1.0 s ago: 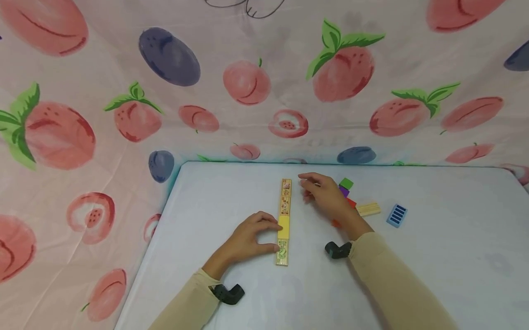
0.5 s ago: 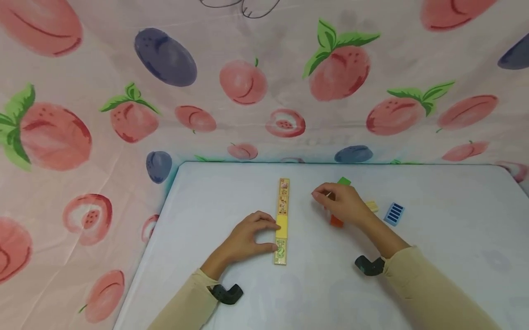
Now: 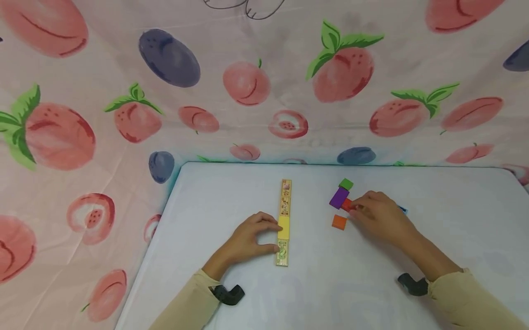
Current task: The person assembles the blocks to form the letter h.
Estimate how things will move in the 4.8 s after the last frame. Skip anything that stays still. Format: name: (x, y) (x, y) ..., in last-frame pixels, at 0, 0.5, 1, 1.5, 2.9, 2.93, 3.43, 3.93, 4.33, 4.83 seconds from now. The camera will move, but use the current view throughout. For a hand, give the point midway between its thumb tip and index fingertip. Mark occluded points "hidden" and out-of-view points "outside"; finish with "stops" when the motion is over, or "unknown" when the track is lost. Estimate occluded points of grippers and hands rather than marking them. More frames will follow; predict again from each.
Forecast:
plain wooden rectangular block: (369, 209) (367, 210) (368, 210) (368, 210) (358, 224) (356, 226) (344, 239) (339, 254) (336, 257) (334, 256)
right hand: (351, 211) (370, 211) (369, 210) (370, 212) (355, 224) (354, 225) (340, 232) (335, 246) (333, 250) (332, 251)

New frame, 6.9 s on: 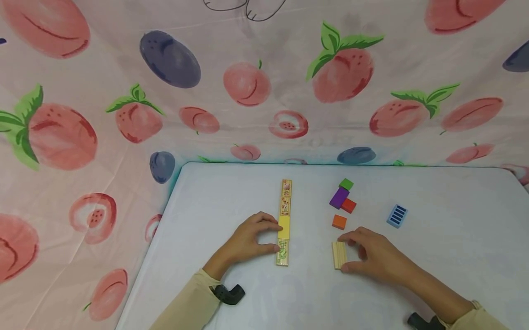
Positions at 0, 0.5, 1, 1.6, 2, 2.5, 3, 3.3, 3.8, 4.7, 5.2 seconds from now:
right hand: (339, 256) (340, 254) (340, 253) (339, 255) (340, 254) (339, 252) (341, 231) (339, 227) (346, 222) (344, 200) (343, 200)

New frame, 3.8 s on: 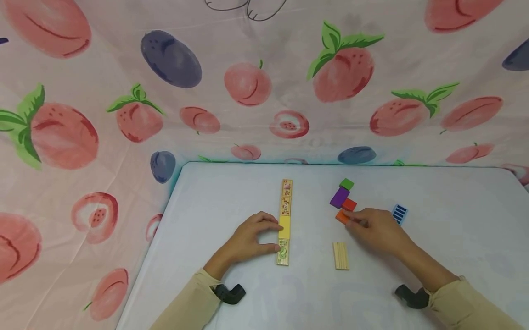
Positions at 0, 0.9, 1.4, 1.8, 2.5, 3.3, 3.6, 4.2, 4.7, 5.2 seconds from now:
purple rectangular block: (340, 197) (340, 197) (340, 197) (339, 196) (339, 196) (340, 207) (340, 213) (341, 222) stops
right hand: (346, 220) (345, 198) (344, 198) (343, 197) (344, 191) (342, 200) (341, 208) (343, 217) (342, 222) (342, 221)

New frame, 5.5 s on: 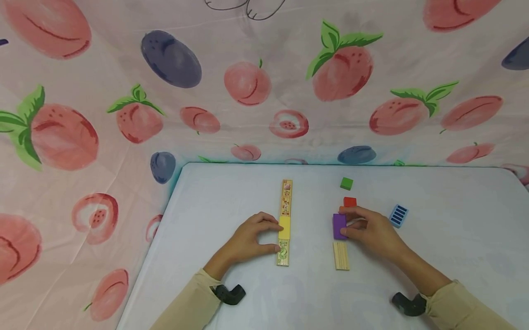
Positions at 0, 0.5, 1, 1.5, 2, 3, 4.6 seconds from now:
right hand: (341, 222) (340, 223) (340, 225) (339, 226) (341, 227) (340, 235) (340, 236)

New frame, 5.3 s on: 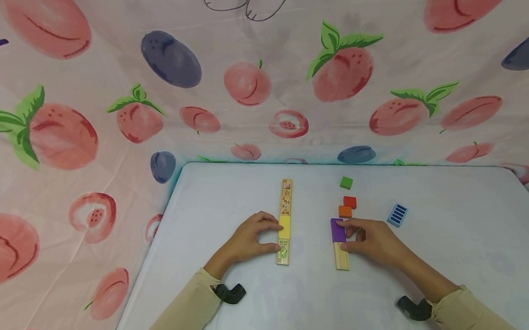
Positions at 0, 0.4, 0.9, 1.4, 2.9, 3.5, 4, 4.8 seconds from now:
blue striped block: (398, 215) (398, 215) (398, 215) (398, 215) (398, 216) (399, 217) (397, 221) (372, 217)
right hand: (340, 236) (340, 236) (340, 236) (340, 236) (400, 209) (401, 214) (395, 212) (369, 217)

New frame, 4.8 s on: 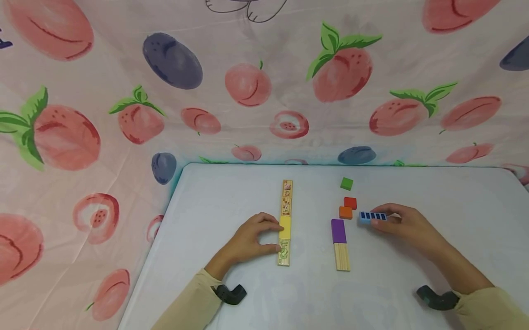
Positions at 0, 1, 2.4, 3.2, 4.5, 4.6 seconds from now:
blue striped block: (373, 217) (332, 213) (310, 215) (309, 216) (303, 213) (303, 213)
right hand: (369, 217) (332, 215) (310, 217) (317, 212) (310, 211) (310, 212)

